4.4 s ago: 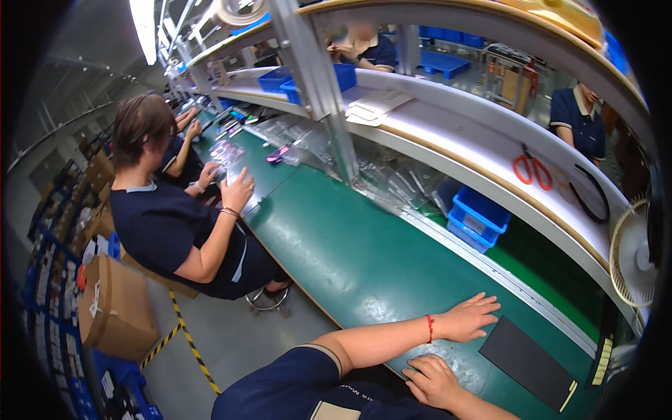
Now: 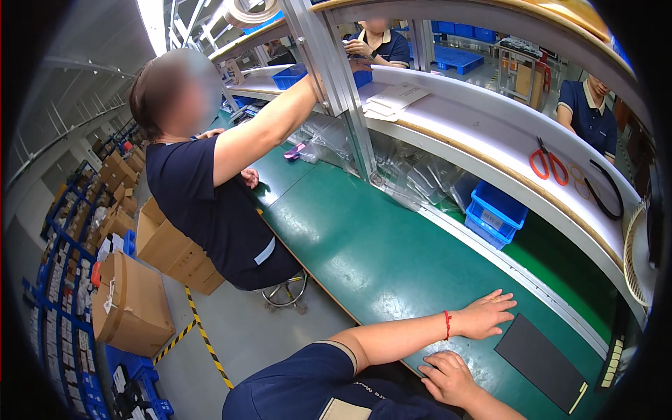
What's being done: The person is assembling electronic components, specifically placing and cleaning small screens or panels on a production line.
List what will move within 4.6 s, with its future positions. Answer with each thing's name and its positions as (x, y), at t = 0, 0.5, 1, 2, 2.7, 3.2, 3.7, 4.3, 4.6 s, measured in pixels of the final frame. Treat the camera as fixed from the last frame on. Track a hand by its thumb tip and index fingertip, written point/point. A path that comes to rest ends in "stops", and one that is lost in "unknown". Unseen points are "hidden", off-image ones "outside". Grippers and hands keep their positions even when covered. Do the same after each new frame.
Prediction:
black rectangular mat with yellow stickers: (542, 363) (542, 363) (542, 363) (542, 363) (542, 363) (545, 368) (555, 373) stops

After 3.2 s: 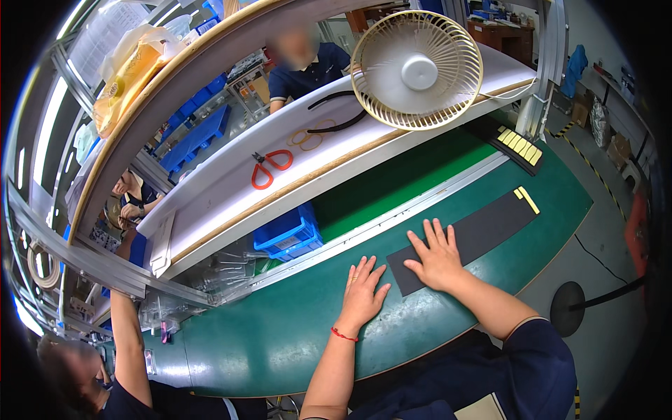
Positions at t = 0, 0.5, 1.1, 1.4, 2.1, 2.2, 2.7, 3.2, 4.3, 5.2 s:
black rectangular mat with yellow stickers: (467, 239) (479, 229) stops
right hand: (407, 264)/(411, 232) (427, 256)/(426, 226) (369, 279)/(361, 263) unknown

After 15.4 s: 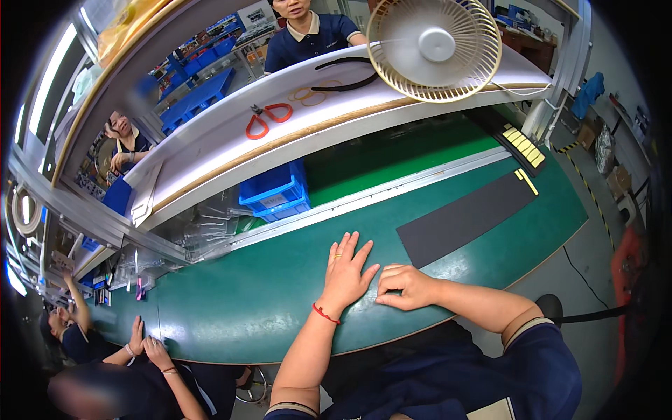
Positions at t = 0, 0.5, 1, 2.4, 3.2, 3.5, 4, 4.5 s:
left hand: (377, 266)/(370, 243) (380, 267)/(373, 243) (385, 269)/(377, 244) (375, 260)/(371, 238) (153, 311)/(145, 300) (144, 322)/(140, 317) (158, 342)/(156, 338) (176, 344)/(171, 337)
right hand: (378, 303)/(384, 298) (349, 131)/(345, 117) (340, 136)/(336, 122) (364, 157)/(358, 143) unknown

